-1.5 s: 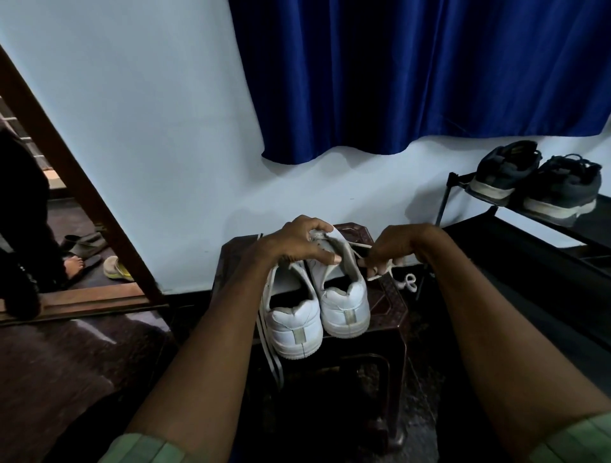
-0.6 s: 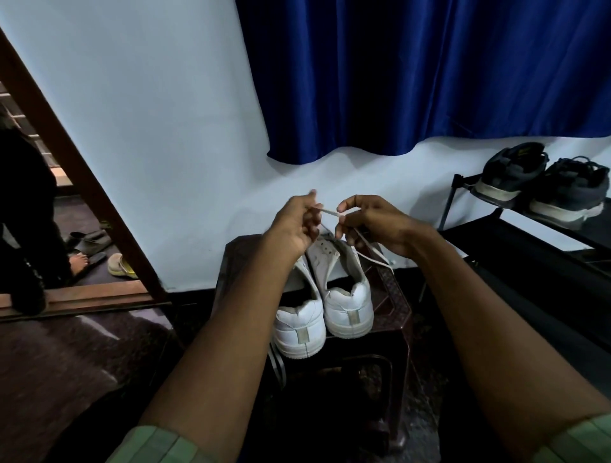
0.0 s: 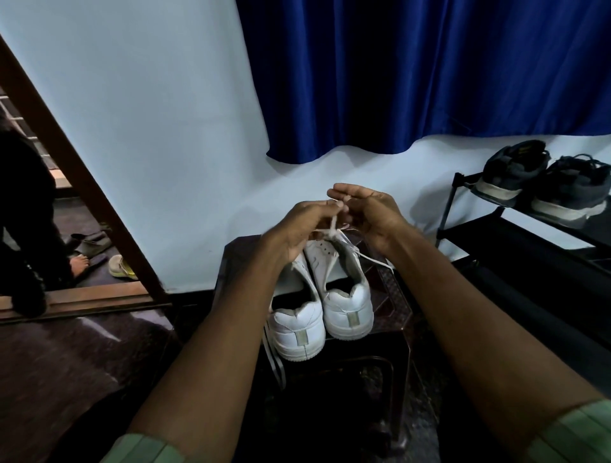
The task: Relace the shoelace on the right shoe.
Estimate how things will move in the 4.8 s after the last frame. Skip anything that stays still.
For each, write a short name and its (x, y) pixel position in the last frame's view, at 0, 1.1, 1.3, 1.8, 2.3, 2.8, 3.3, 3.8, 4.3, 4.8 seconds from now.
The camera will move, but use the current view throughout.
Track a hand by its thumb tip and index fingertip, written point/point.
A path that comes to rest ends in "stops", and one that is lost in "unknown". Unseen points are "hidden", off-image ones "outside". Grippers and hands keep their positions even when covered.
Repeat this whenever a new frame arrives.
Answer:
white shoelace: (344, 237) (347, 236) (348, 236) (355, 248) (328, 239) (318, 241) (320, 239) (336, 226) (329, 226) (325, 234)
left hand: (342, 205)/(349, 215) (323, 198)/(330, 209) (322, 207)/(318, 214) (327, 235)/(325, 235) (316, 239)/(305, 238) (303, 245)/(302, 246) (308, 243)/(300, 246) (303, 215)/(298, 228) (303, 187)/(292, 205) (298, 183)/(296, 208)
right hand: (345, 206)/(336, 192) (344, 205)/(337, 201) (341, 214)/(339, 221) (343, 232)/(337, 232) (335, 239)/(333, 239) (320, 242)/(317, 240) (326, 246)/(323, 245) (344, 201)/(342, 207) (332, 195)/(334, 208) (322, 215)/(330, 225)

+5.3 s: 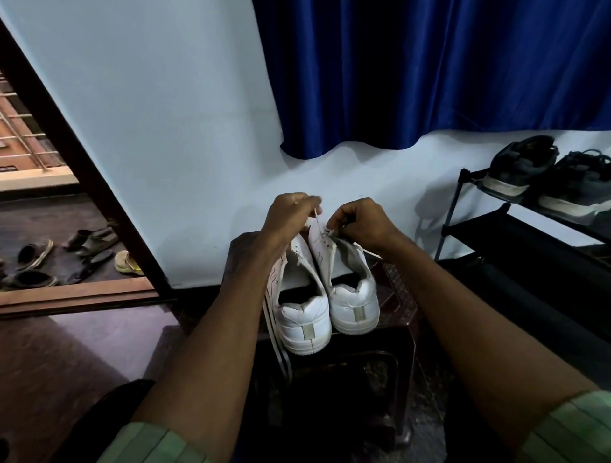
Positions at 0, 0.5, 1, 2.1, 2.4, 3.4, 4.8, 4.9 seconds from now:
white shoelace: (325, 233) (332, 236) (334, 239) (341, 227) (338, 232) (340, 230) (350, 239) (349, 239)
left hand: (318, 199)/(313, 219) (320, 226)/(305, 234) (320, 218)/(315, 241) (328, 194)/(330, 205) (322, 199)/(326, 208) (320, 187)/(325, 205) (334, 238)/(318, 241) (317, 240)/(310, 241)
right hand: (347, 237)/(332, 232) (345, 239)/(339, 235) (348, 243)/(346, 246) (335, 207)/(332, 210) (335, 216)/(331, 197) (344, 216)/(342, 198) (342, 229)/(337, 228) (340, 232)/(335, 232)

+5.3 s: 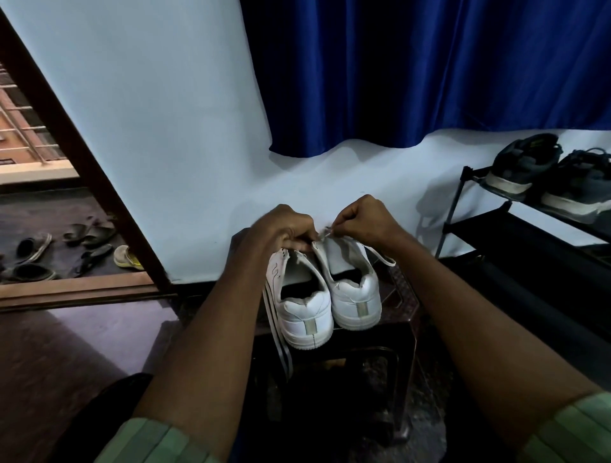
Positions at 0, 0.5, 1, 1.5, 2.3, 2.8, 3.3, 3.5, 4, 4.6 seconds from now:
white shoelace: (330, 232) (326, 233) (333, 229) (340, 218) (338, 219) (333, 222) (328, 231) (328, 231) (330, 231) (327, 227)
left hand: (313, 241)/(312, 237) (314, 240)/(312, 241) (300, 224)/(305, 230) (328, 220)/(309, 237) (318, 188)/(310, 220) (329, 205)/(305, 227) (327, 222)/(304, 225) (324, 220)/(305, 228) (318, 253)/(307, 250) (322, 205)/(315, 219)
right hand: (337, 234)/(333, 232) (326, 238)/(328, 237) (349, 227)/(341, 220) (353, 185)/(353, 197) (333, 199)/(353, 218) (334, 208)/(339, 215) (337, 241)/(334, 235) (339, 238)/(337, 234) (341, 235)/(341, 232) (330, 212)/(322, 220)

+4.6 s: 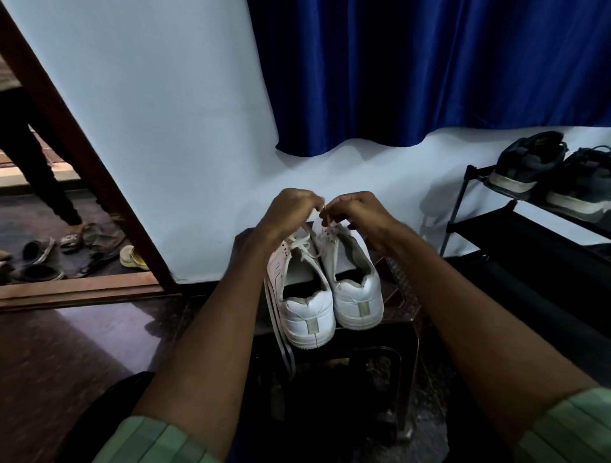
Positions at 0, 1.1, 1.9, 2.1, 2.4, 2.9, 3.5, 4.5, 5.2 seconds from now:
white shoelace: (329, 227) (333, 229) (330, 217) (329, 217) (334, 224) (338, 223) (343, 223) (343, 229) (346, 231)
left hand: (324, 205)/(317, 219) (319, 177)/(321, 199) (309, 202)/(319, 193) (310, 207)/(316, 200) (329, 216)/(324, 200) (341, 225)/(339, 209) (337, 235)/(351, 223) (337, 202)/(334, 194) (322, 189)/(319, 205)
right hand: (332, 212)/(324, 220) (343, 192)/(338, 196) (339, 236)/(344, 240) (345, 231)/(338, 230) (343, 234)/(349, 235) (362, 234)/(358, 235) (364, 237)/(352, 234) (373, 216)/(360, 219) (382, 183)/(384, 202)

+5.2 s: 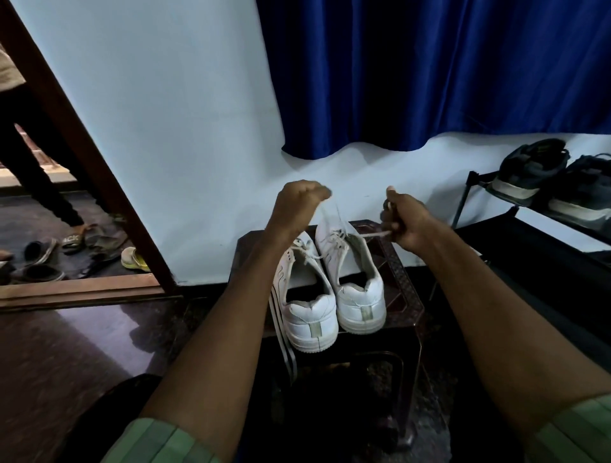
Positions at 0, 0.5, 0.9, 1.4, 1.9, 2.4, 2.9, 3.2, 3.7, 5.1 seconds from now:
white shoelace: (349, 235) (356, 233) (356, 229) (350, 232) (350, 235) (363, 243) (354, 233) (358, 234) (364, 241) (355, 230)
left hand: (326, 193)/(322, 209) (335, 215)/(334, 221) (332, 229)/(330, 231) (339, 245)/(335, 239) (334, 243)/(328, 247) (330, 207)/(327, 228) (326, 182)/(323, 206) (332, 182)/(331, 203) (330, 183)/(332, 203) (356, 239)/(359, 232)
right hand: (385, 188)/(387, 207) (390, 184)/(393, 202) (368, 181)/(372, 198) (357, 214)/(369, 216) (376, 226)/(376, 231) (361, 238)/(361, 234) (346, 191)/(346, 208) (368, 192)/(365, 202) (374, 203)/(368, 203) (367, 239)/(367, 240)

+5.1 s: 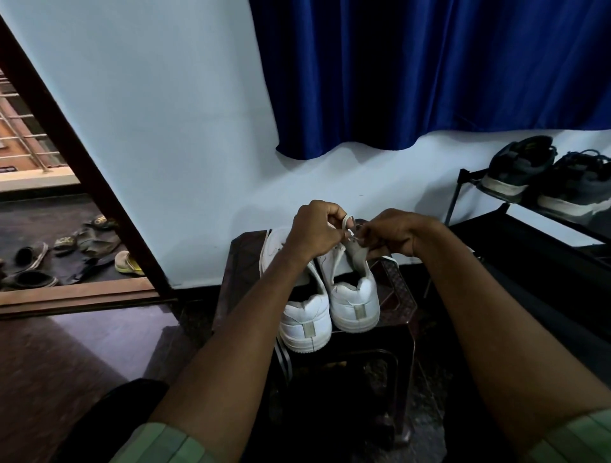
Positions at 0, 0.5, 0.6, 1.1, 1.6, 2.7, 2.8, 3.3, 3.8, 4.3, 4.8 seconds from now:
white shoelace: (347, 229) (352, 229) (350, 227) (343, 232) (344, 232) (359, 240) (364, 246) (374, 259) (366, 231) (354, 230) (353, 237)
left hand: (349, 238)/(351, 231) (354, 245)/(354, 235) (354, 241)/(354, 233) (328, 198)/(328, 193) (339, 192)/(340, 203) (331, 229)/(347, 226) (327, 229)/(346, 230) (318, 229)/(343, 230) (346, 204)/(352, 219) (333, 181)/(340, 194) (330, 187)/(335, 210)
right hand: (359, 238)/(359, 239) (355, 238)/(353, 237) (357, 240)/(356, 238) (362, 234)/(379, 240) (354, 224)/(370, 233) (368, 233)/(374, 234) (368, 247)/(378, 249) (366, 249)/(360, 243) (360, 194)/(345, 190) (360, 195)/(358, 198) (341, 207)/(339, 213)

